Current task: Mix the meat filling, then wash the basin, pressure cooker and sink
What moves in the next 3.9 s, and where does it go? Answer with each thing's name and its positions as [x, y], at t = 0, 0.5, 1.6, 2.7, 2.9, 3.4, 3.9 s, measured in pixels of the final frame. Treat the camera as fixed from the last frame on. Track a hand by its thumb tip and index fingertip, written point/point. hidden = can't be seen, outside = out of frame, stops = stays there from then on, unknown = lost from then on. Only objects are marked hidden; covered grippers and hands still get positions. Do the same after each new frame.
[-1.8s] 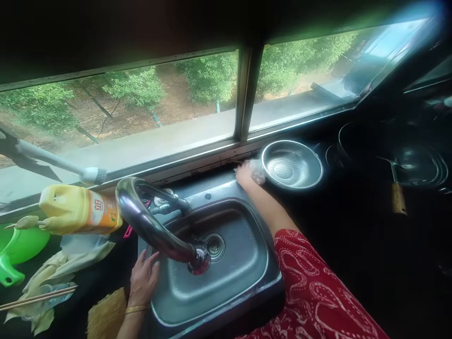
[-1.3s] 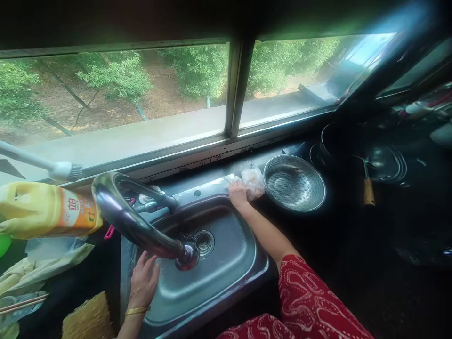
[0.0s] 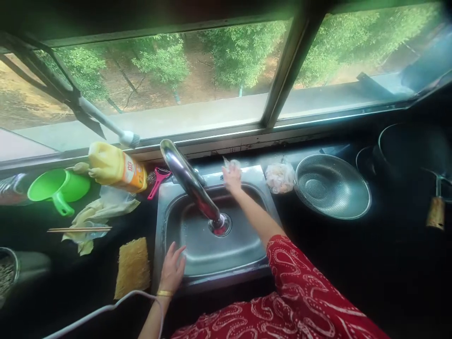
small white dishcloth: [231, 168] hidden [169, 283] [253, 219] stops
left hand: [183, 256]/[185, 248] [187, 264]/[190, 255] [120, 338]/[133, 320] [124, 224]/[127, 216] [117, 214]/[115, 207] [118, 198]/[117, 200] [204, 219]/[211, 213]
right hand: [227, 175]/[225, 168] [229, 197]/[223, 196] [165, 296]/[165, 288] [252, 227]/[249, 222] [230, 238]/[228, 237] [226, 235]/[225, 236] [227, 235]/[226, 237]

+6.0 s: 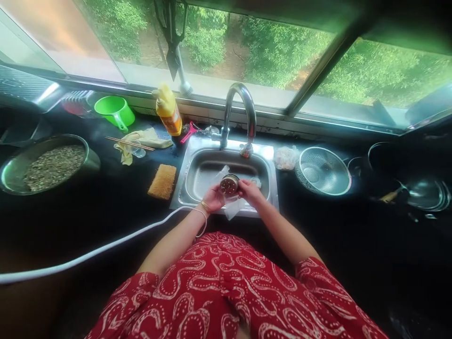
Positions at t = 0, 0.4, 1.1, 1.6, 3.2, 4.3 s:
round metal sink strainer: [230, 186] [227, 188] [232, 185] [231, 187] [234, 198] [239, 193]
thin translucent white bag: [229, 195] [226, 194] [227, 192] [226, 191] hidden [237, 182]
right hand: [237, 180]/[237, 185] [234, 180]/[237, 185] [238, 178]/[240, 184] [236, 179]/[239, 185] [239, 198]/[237, 201] [248, 196]/[246, 202]

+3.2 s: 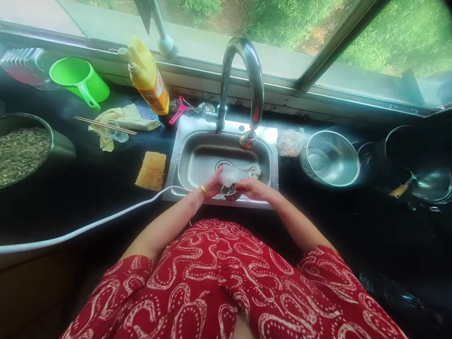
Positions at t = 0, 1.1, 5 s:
thin translucent white bag: hidden [234, 174] [236, 190]
right hand: [236, 192]/[234, 195] [247, 191]/[244, 197] [236, 185]/[232, 183]

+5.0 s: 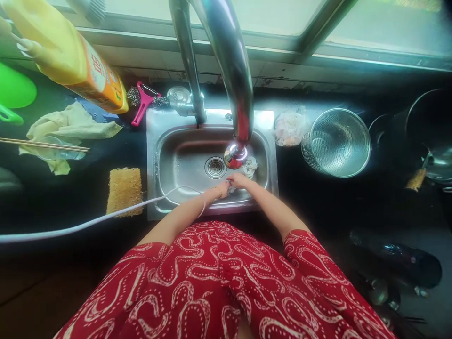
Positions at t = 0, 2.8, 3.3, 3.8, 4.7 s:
round metal sink strainer: [230, 186] [218, 169] [218, 169] hidden hidden
thin translucent white bag: [232, 188] [218, 169] [218, 168] [230, 180] hidden
plastic bag of pinkish food scraps: [291, 128] [287, 127] [294, 129] [300, 164] [206, 277]
left hand: [226, 193]/[230, 187] [217, 165]/[219, 165] [218, 160]/[216, 162] [241, 170]/[240, 165] [203, 234]/[206, 218]
right hand: [231, 183]/[226, 182] [300, 122]/[305, 117] [320, 112]/[315, 111] [323, 139]/[324, 150] [248, 283]/[248, 261]

